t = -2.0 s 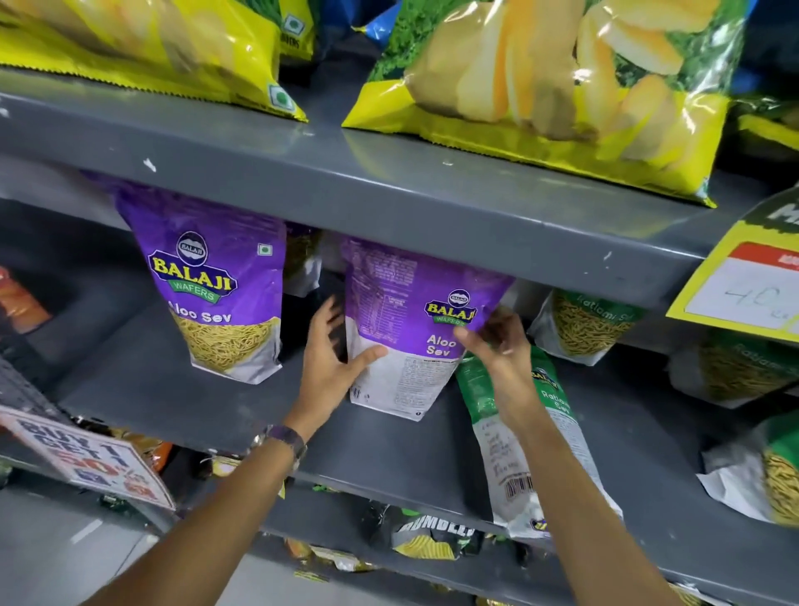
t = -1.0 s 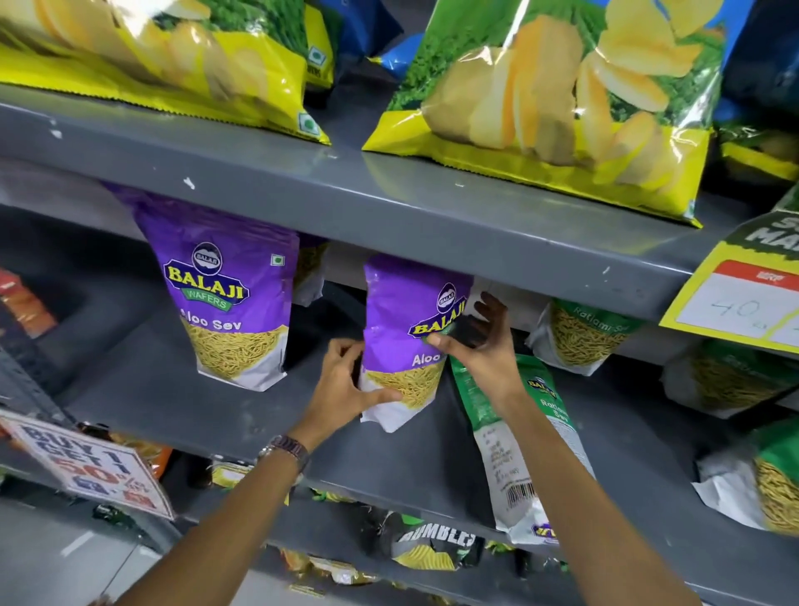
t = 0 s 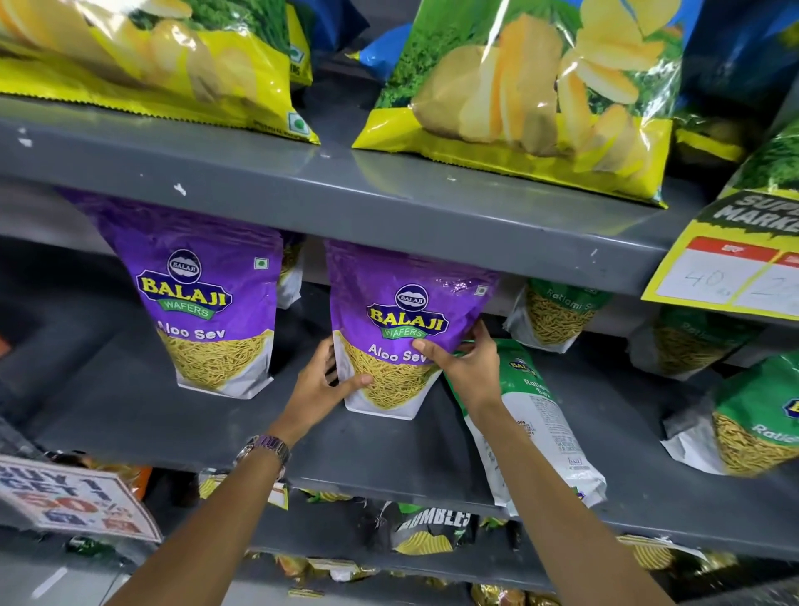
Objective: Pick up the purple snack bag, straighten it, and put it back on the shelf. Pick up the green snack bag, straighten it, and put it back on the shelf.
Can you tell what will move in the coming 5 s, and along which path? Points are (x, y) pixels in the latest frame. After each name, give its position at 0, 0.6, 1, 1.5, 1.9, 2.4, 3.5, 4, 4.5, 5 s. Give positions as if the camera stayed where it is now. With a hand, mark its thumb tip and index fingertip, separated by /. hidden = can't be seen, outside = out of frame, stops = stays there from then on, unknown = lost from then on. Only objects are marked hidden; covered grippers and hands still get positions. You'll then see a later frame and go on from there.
green Balaji Ratlami Sev bag: (534, 425) (524, 423) (549, 427) (635, 379) (651, 379) (678, 385) (643, 377) stops
green Balaji Ratlami Sev bag: (752, 415) (752, 415) (752, 415) (752, 415) (752, 415) (752, 415) (752, 415) (752, 415) outside outside
left hand: (376, 379)/(356, 340) (425, 407)/(403, 397) (519, 441)/(501, 430) (582, 408)/(542, 351) (588, 413)/(538, 379) (672, 463)/(585, 386) (636, 413)/(565, 368) (636, 419)/(558, 379) (754, 403)/(700, 393) (787, 432)/(746, 428)
right hand: (415, 344)/(448, 321) (530, 362)/(552, 361) (554, 423)/(553, 423) (623, 407)/(644, 373) (652, 373)/(655, 352) (649, 405)/(676, 386) (651, 372)/(669, 355) (735, 393)/(745, 387) outside outside

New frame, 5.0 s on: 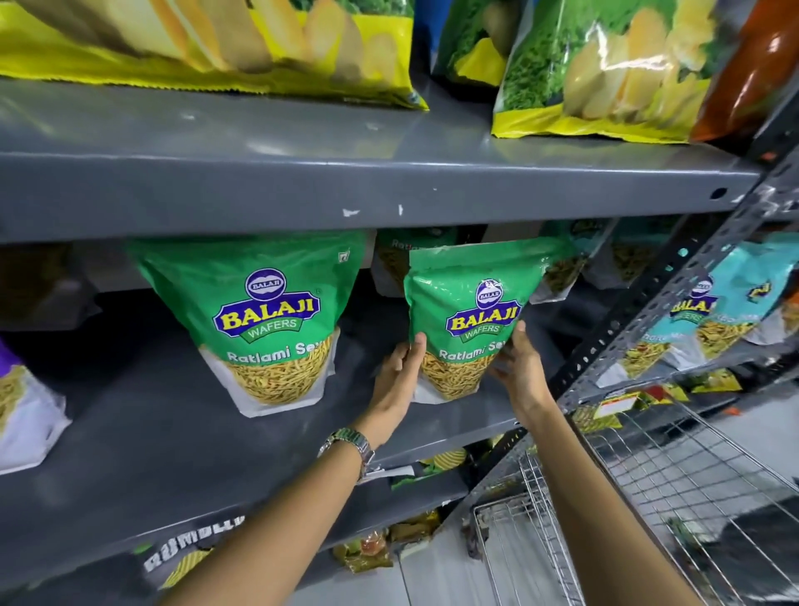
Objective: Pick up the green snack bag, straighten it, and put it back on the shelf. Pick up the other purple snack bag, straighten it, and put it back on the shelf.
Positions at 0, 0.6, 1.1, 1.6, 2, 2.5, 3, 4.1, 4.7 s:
purple Balaji Aloo Sev bag: (22, 406) (22, 406) (22, 406) (22, 406) (22, 406) (22, 406) (22, 406) outside outside
green Balaji Ratlami Sev bag: (262, 321) (262, 321) (262, 321) (279, 321) (293, 363) (305, 377) (320, 379) stops
green Balaji Ratlami Sev bag: (473, 321) (493, 342) (509, 344) stops
left hand: (426, 332)/(428, 333) (442, 363)/(441, 359) (260, 398)/(242, 392) (204, 348)/(232, 344) (197, 406)/(228, 393) (200, 430)/(233, 402) outside outside outside
right hand: (520, 322)/(492, 319) (541, 349)/(507, 349) (340, 411)/(344, 387) (342, 338)/(330, 341) (351, 375)/(334, 378) (368, 394)/(343, 389) (62, 486)/(68, 475) outside outside

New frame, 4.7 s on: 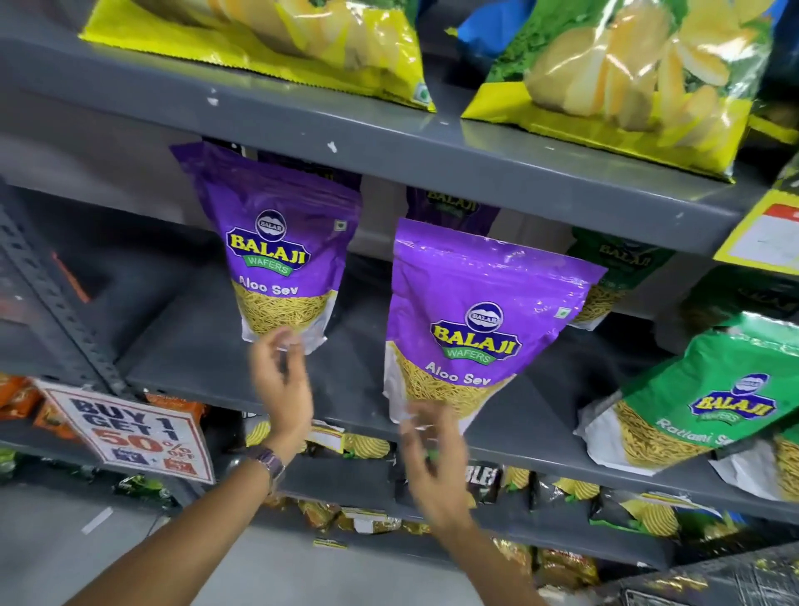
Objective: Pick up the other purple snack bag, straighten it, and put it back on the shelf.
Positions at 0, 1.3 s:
purple Balaji Aloo Sev bag: (275, 250) (260, 293)
left hand: (297, 338)/(290, 325) (201, 320)/(220, 320)
right hand: (406, 420)/(406, 404) (308, 341)/(310, 336)

